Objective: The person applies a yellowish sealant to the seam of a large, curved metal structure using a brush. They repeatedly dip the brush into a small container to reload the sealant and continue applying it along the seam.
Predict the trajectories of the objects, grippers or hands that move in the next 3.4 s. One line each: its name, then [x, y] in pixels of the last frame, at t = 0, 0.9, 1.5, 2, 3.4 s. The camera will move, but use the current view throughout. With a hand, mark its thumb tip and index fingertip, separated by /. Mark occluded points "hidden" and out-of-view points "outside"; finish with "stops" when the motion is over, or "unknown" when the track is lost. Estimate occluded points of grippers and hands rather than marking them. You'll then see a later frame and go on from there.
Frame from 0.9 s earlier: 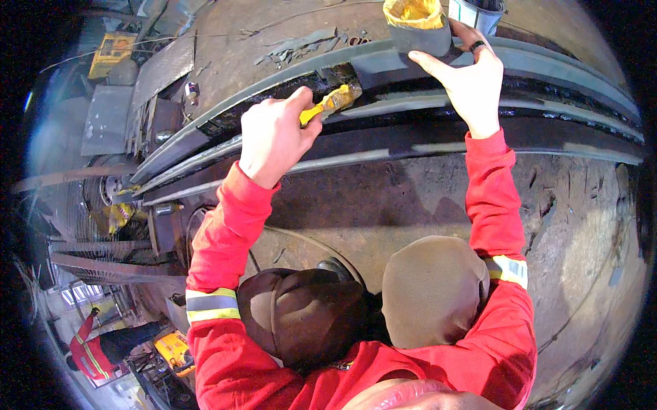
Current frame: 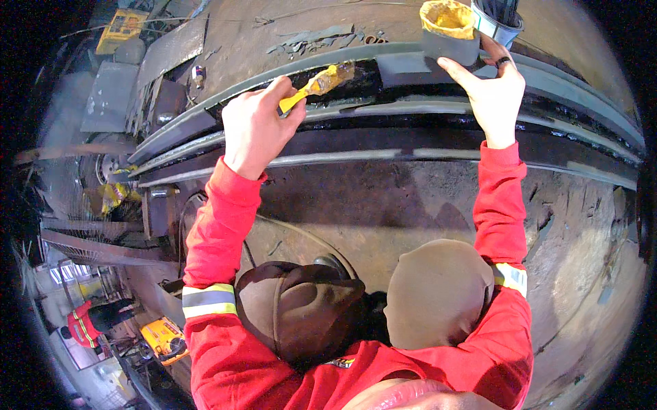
yellow-handled paintbrush: [310, 89] [339, 91] [330, 91] [293, 82] [325, 97]
left hand: [302, 102]/[289, 96] [319, 107]/[316, 99] [324, 103]/[312, 96] [288, 96]/[274, 93] [317, 104]/[305, 102]

